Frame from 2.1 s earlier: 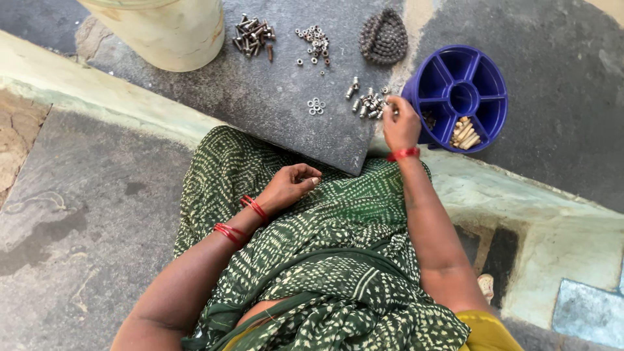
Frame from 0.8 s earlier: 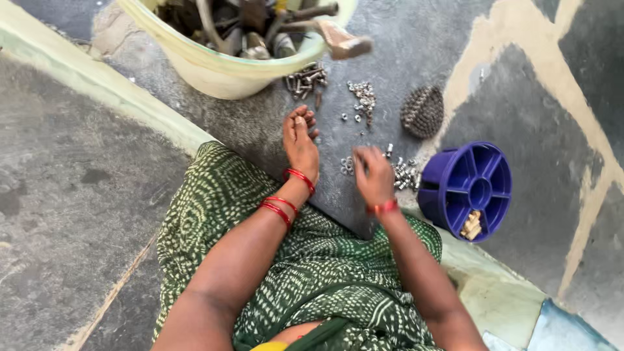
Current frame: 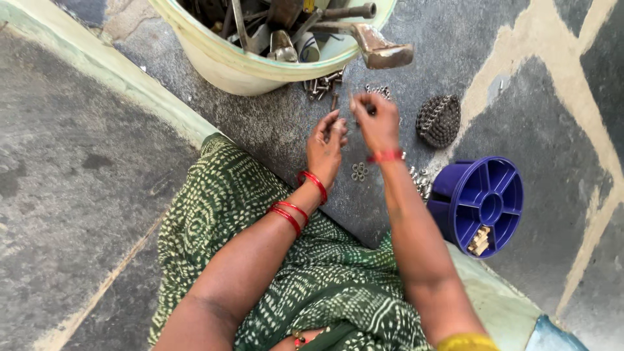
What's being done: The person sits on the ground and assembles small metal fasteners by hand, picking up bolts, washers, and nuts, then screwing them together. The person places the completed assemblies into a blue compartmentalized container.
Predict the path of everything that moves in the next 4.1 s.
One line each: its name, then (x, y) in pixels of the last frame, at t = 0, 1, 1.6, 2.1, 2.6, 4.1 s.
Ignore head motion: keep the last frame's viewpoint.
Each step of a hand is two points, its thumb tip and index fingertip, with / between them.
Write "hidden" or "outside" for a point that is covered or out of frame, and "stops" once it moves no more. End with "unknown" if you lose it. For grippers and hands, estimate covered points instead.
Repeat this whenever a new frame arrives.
metal washer: hidden hidden (367, 214) (361, 216) (356, 213) (355, 199)
metal washer: (361, 178) (361, 178) (361, 178) (361, 178) (361, 178) (384, 197)
left hand: (340, 122)/(340, 112) (350, 211)/(353, 205) (351, 211)/(351, 207) (355, 215)/(354, 211) (352, 211)/(355, 204) (350, 199)/(352, 195)
right hand: (352, 103)/(353, 102) (376, 185)/(378, 183) (371, 212)/(369, 204) (362, 218)/(362, 210) (369, 220)/(369, 215) (385, 196)/(387, 191)

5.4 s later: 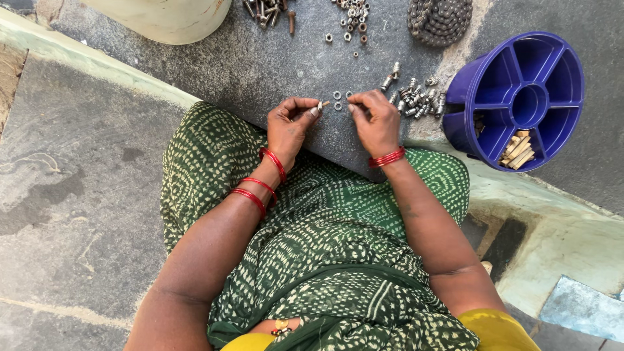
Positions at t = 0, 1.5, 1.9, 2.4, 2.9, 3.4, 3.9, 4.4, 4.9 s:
metal bolt: (321, 105) (312, 105) (312, 106) (318, 112) (320, 119) (317, 118) (307, 102) (297, 87) (298, 88)
metal washer: (337, 105) hidden (331, 101) (329, 110) (323, 120) (315, 119) (305, 102) (294, 86) hidden
left hand: (316, 111)/(317, 104) (315, 108)/(315, 101) (315, 106)/(315, 101) (320, 110)/(322, 104) (325, 114)/(327, 109) (325, 112)/(330, 104) (321, 103)/(325, 98) (314, 94)/(317, 88) (313, 94)/(317, 88)
right hand: (350, 107)/(350, 100) (337, 101)/(344, 93) (336, 103)/(346, 95) (342, 106)/(343, 101) (339, 116)/(342, 107) (339, 111)/(339, 108) (358, 84)/(355, 73) (339, 17)/(337, 9) (331, 88)/(329, 78)

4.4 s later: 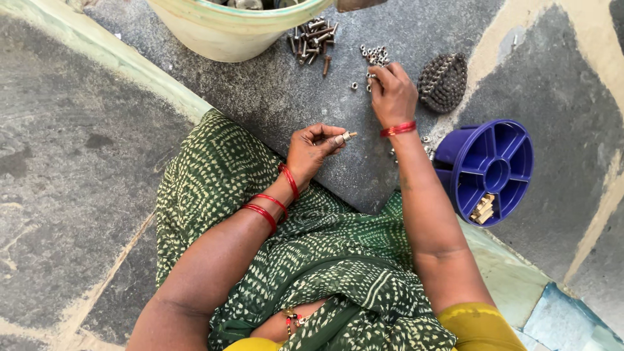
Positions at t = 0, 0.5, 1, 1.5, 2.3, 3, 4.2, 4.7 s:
metal bolt: (347, 137) (349, 138) (352, 152) (353, 157) (354, 164) (355, 168) (436, 171) (436, 171)
small hex nut: hidden (361, 133) (361, 149) (366, 152) (360, 157) (351, 160) hidden hidden
left hand: (340, 137)/(343, 133) (339, 138)/(343, 133) (346, 147)/(349, 142) (347, 150)/(350, 145) (343, 151)/(348, 148) (336, 153)/(338, 151) (297, 268)/(306, 252) (307, 316)/(313, 297)
right hand: (372, 79)/(372, 72) (361, 138)/(362, 130) (363, 147)/(366, 149) (369, 147)/(372, 153) (364, 157)/(366, 156) (350, 164)/(351, 159) (453, 195)/(438, 186) (457, 215)/(464, 201)

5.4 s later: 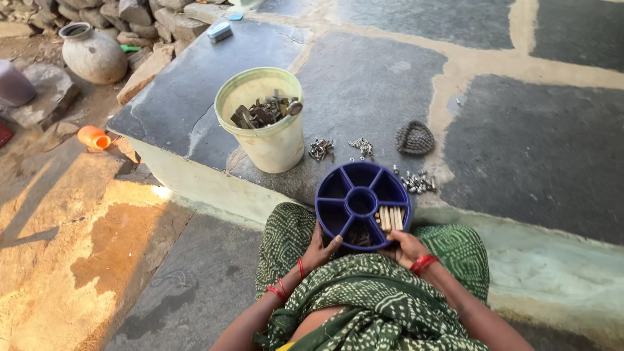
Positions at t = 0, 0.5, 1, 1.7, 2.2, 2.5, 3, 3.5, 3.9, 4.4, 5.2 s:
blue compartment container: (363, 206) (324, 194) (315, 194) (319, 193) (327, 193) (329, 195) (327, 192) (324, 185) (324, 185) (324, 185) (318, 204)
pile of assembled fasteners: (417, 181) (417, 181) (417, 181) (383, 179) (384, 176) (394, 172) stops
left hand: (340, 237)/(321, 210) (294, 220)/(286, 207) (273, 193)/(269, 186) (278, 209)/(273, 202) (287, 205)/(281, 198) (288, 205)/(283, 198) (284, 197)/(280, 188) (284, 215)/(280, 204) (285, 213)/(286, 206) (293, 217)/(287, 206) (279, 210)/(275, 204)
right hand: (390, 236)/(382, 233) (370, 229)/(366, 226) (418, 193)/(419, 183) (370, 192)/(376, 166) (375, 175)/(381, 166) (363, 180)/(357, 171) (430, 187)/(430, 187) (472, 242)/(460, 238) (469, 232)/(462, 227) (460, 228)/(454, 223) (372, 177)/(369, 170)

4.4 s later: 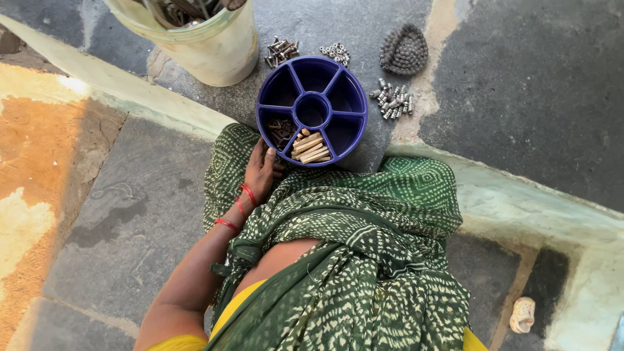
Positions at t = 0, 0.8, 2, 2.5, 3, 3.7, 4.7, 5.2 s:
blue compartment container: (311, 111) (304, 135) (297, 125) (281, 122) (283, 135) (282, 126) (288, 128) (308, 133)
steel hex nut: (321, 80) (321, 80) (321, 80) (321, 80) (330, 79) (324, 124) (318, 124) hidden
left hand: (272, 148)/(265, 133) (255, 139)/(250, 129) (247, 122)/(248, 114) (227, 130)/(227, 119) (230, 131)/(230, 122) (231, 115)/(231, 110) (239, 113)/(241, 108) (263, 140)/(253, 130)
right hand: (464, 180)/(458, 172) (372, 106)/(369, 97) (345, 104)/(345, 95) (341, 79)/(342, 75) (328, 78)/(328, 72) (353, 93)/(351, 90) (338, 106)/(335, 98) (356, 139)/(363, 122)

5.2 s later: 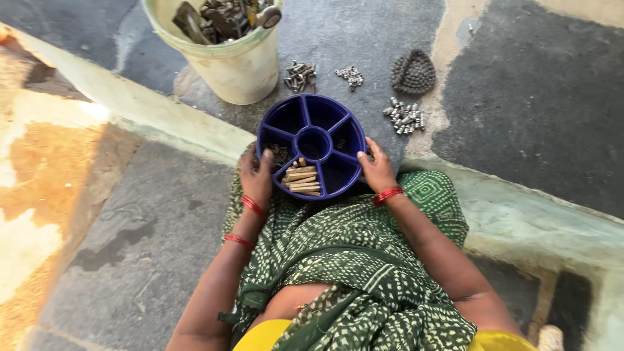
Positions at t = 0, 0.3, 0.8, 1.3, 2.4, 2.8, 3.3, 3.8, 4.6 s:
blue compartment container: (312, 146) (314, 150) (303, 144) (296, 141) (306, 131) (314, 138) stops
steel hex nut: hidden hidden hidden (320, 135) (340, 122) (352, 138) stops
steel hex nut: hidden hidden hidden (329, 137) (342, 123) (354, 136) stops
steel hex nut: hidden hidden hidden hidden (345, 138) (353, 151) stops
left hand: (269, 152)/(258, 143) (272, 164)/(259, 150) (258, 165)/(249, 147) (251, 154)/(245, 138) (261, 143)/(254, 128) (268, 147)/(263, 133) stops
right hand: (359, 153)/(365, 135) (365, 161)/(367, 144) (361, 162)/(363, 149) (361, 134)/(359, 124) (348, 121)/(346, 107) (366, 134)/(365, 125) (381, 148)/(385, 143) (372, 144)/(376, 135) (370, 131)/(371, 125)

